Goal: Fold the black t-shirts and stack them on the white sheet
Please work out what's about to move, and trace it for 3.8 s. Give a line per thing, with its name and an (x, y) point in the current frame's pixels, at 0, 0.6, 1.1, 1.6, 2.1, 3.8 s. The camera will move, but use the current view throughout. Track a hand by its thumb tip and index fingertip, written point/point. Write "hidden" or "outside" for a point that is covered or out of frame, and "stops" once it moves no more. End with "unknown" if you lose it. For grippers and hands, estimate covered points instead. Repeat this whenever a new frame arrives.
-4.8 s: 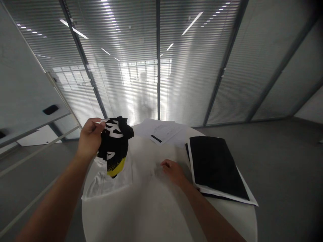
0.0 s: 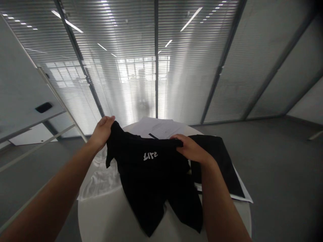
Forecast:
black printed t-shirt: (154, 175) (154, 175) (140, 173) (126, 147) (155, 185) (154, 176)
left hand: (116, 120)/(113, 123) (102, 144)/(111, 139) (83, 125)/(87, 115) unknown
right hand: (179, 148)/(170, 141) (191, 146)/(178, 138) (207, 146)/(193, 149) (256, 114)/(238, 117) (212, 101)/(215, 106) (184, 133)/(185, 133)

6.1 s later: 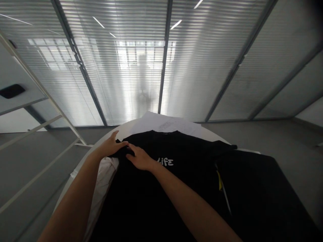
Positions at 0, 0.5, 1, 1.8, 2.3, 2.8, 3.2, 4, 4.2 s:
left hand: (126, 141)/(119, 130) (123, 134)/(123, 127) (145, 141)/(145, 131) (138, 149)/(138, 141) stops

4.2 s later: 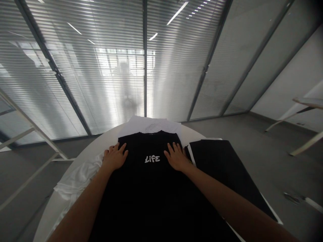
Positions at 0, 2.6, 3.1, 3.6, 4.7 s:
black printed t-shirt: (153, 190) (148, 198) (140, 195) (134, 196) (134, 237)
left hand: (128, 151)/(126, 143) (180, 155)/(180, 155) (128, 162)/(136, 164) (111, 173)/(109, 168) outside

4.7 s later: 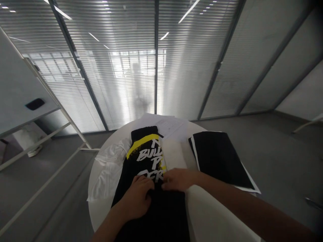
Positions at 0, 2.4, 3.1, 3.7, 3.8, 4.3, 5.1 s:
black printed t-shirt: (149, 183) (143, 185) (142, 177) (143, 170) (143, 169) (148, 165) (151, 163)
left hand: (145, 198)/(154, 195) (132, 150)/(129, 157) unknown
right hand: (164, 188)/(170, 189) (151, 174)/(155, 178) (161, 178)/(164, 184) unknown

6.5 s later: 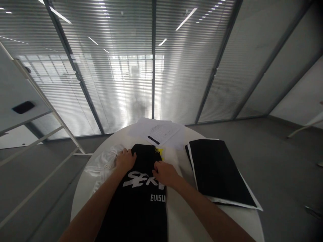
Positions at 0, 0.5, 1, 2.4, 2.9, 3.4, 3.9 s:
black printed t-shirt: (140, 192) (140, 189) (141, 188) (149, 211) (150, 200) (150, 215) (149, 215)
left hand: (135, 153)/(131, 152) (134, 149)/(133, 149) (133, 150)/(133, 148) (128, 166)/(133, 163) (138, 153)/(138, 151) (127, 183)/(135, 186) (150, 184)/(150, 168)
right hand: (154, 170)/(156, 170) (159, 154)/(164, 159) (160, 153)/(161, 153) (171, 172)/(169, 173) (172, 151)/(171, 149) (179, 200)/(171, 207) (156, 187)/(158, 171)

